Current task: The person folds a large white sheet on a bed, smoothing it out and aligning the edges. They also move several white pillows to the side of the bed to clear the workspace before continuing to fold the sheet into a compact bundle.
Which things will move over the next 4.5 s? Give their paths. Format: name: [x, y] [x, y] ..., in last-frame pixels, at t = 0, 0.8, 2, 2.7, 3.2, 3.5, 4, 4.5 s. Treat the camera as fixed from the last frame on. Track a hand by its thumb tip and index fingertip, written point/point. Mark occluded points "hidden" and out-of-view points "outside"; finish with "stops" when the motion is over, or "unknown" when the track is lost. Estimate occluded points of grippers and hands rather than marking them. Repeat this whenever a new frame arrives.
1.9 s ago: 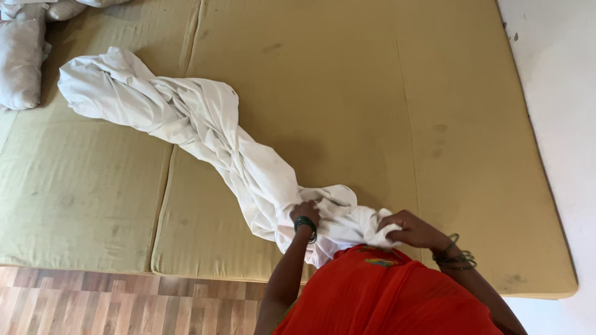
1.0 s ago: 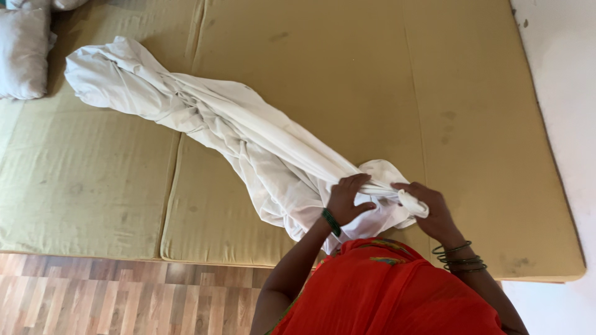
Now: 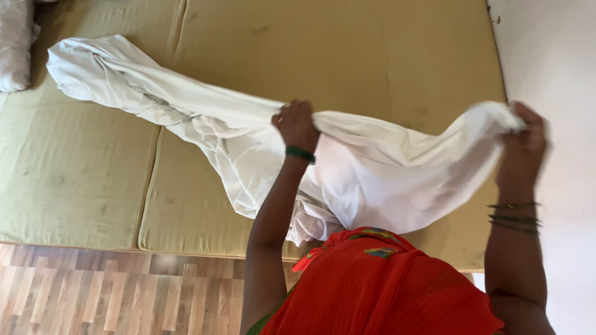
large white sheet: [270, 140] [289, 140] [248, 138] [274, 148] [269, 148] [270, 148] [268, 147] [264, 144]
left hand: [306, 123]/[309, 112] [275, 72]/[269, 66] [304, 110]/[314, 102] [376, 187]/[379, 177] [353, 177]/[356, 173] [351, 161]/[351, 158] [354, 184]/[352, 177] [305, 140]/[300, 134]
right hand: [503, 135]/[516, 108] [466, 103]/[476, 89] [390, 206]/[388, 187] [410, 177]/[416, 145] [460, 163]/[456, 162] [450, 158]/[467, 130] [458, 155]/[452, 151] [473, 141]/[473, 129]

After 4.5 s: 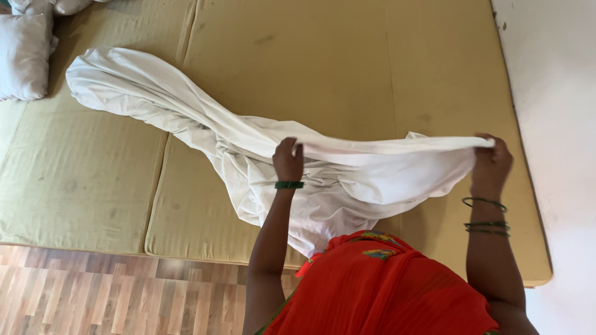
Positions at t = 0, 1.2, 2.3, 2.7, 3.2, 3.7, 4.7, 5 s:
large white sheet: [265, 151] [264, 146] [269, 136] [284, 133] [282, 140] [281, 140] [290, 154] [296, 155]
left hand: [306, 147]/[302, 141] [301, 137]/[291, 124] [348, 122]/[345, 94] [360, 126]/[349, 103] [348, 201]/[343, 195] [369, 173]/[371, 168] [386, 223]/[377, 213] [302, 183]/[311, 175]
right hand: [476, 149]/[475, 137] [407, 175]/[415, 157] [412, 116]/[409, 118] [398, 123]/[405, 116] [368, 172]/[372, 176] [371, 197]/[377, 190] [450, 160]/[441, 154] [535, 144]/[520, 137]

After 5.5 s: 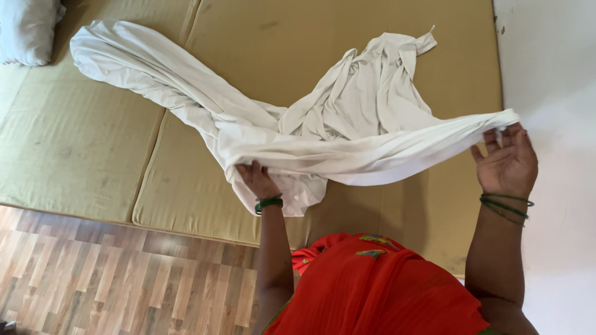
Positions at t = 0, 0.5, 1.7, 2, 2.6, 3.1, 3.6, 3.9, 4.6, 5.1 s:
large white sheet: [284, 135] [282, 134] [286, 131] [290, 128] [291, 128] [293, 130] [286, 136] [283, 140] [295, 154] [328, 154]
left hand: [257, 161]/[240, 155] [379, 177]/[367, 161] [366, 169]/[367, 171] [358, 146]/[362, 145] [387, 178]/[390, 159] [391, 193]/[390, 165] [371, 200]/[372, 171] [362, 215]/[358, 186] [376, 221]/[377, 214] [416, 153]/[416, 146]
right hand: [523, 132]/[511, 121] [381, 183]/[375, 163] [371, 196]/[370, 185] [382, 177]/[380, 167] [384, 184]/[375, 179] [390, 188]/[392, 173] [399, 201]/[403, 190] [413, 218]/[410, 219] [535, 229]/[530, 230] [512, 194]/[530, 163]

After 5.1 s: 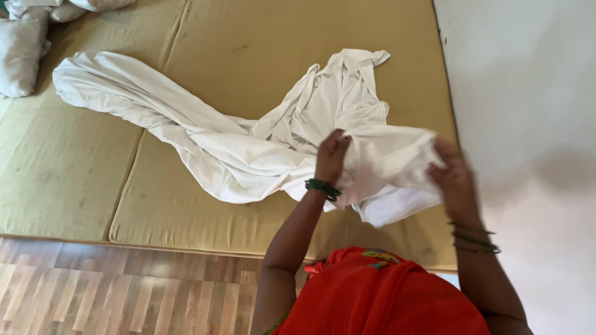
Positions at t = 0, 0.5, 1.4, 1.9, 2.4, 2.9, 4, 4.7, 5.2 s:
large white sheet: [272, 147] [273, 141] [262, 138] [250, 139] [247, 142] [254, 146] [262, 144] [284, 139] [290, 140]
left hand: [351, 141]/[353, 136] [372, 188]/[370, 161] [334, 161]/[335, 164] [325, 178]/[329, 166] [305, 202]/[306, 203] [321, 208]/[320, 207] [365, 213]/[370, 209] [295, 172]/[304, 171] [268, 160]/[276, 156]
right hand: [428, 169]/[440, 140] [408, 175]/[407, 164] [371, 189]/[376, 174] [360, 179]/[357, 177] [377, 172]/[373, 178] [342, 199]/[341, 202] [368, 227]/[374, 221] [411, 177]/[411, 170] [453, 161]/[459, 151]

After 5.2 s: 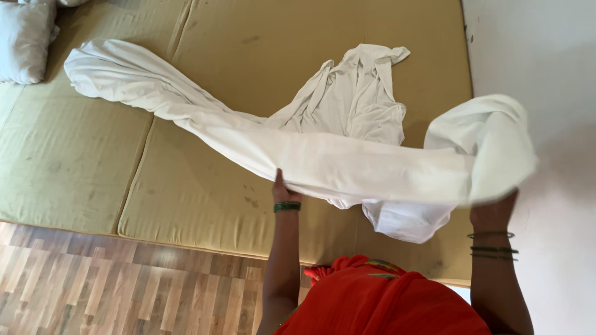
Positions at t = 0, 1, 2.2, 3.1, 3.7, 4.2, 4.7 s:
large white sheet: [303, 149] [288, 156] [257, 166] [256, 175] [230, 169] [225, 166] [223, 162]
left hand: [279, 168]/[287, 164] [251, 180]/[253, 175] [197, 185]/[206, 175] [229, 230]/[235, 227] [174, 192]/[179, 186] [171, 192]/[178, 187] [190, 200]/[195, 196]
right hand: [477, 181]/[485, 170] [376, 224]/[378, 223] [275, 247]/[276, 239] [245, 266]/[247, 243] [198, 247]/[205, 246] [234, 216]/[240, 206] [190, 223]/[193, 210]

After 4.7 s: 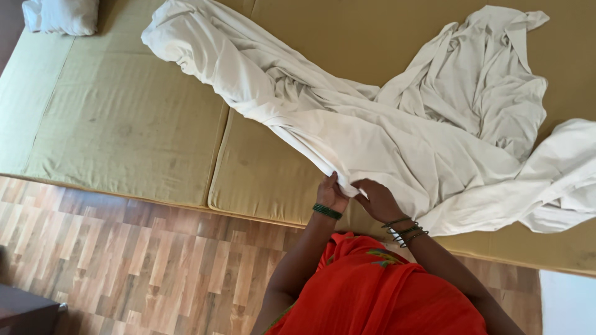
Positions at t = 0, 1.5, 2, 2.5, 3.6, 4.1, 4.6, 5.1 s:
large white sheet: [391, 130] [339, 121] [337, 117] [334, 117] [349, 122] [358, 116] [356, 114] [353, 118]
left hand: [333, 172]/[337, 168] [263, 149]/[261, 141] [207, 120]/[201, 109] [273, 158]/[274, 139] [279, 162]/[281, 156] [222, 121]/[209, 116] [316, 157]/[317, 135] [241, 143]/[225, 136]
right hand: [355, 198]/[355, 184] [275, 172]/[287, 176] [300, 173]/[309, 169] [274, 172]/[282, 165] [282, 177]/[291, 174] [316, 183]/[317, 175] [319, 168]/[324, 164] [325, 171]/[320, 160]

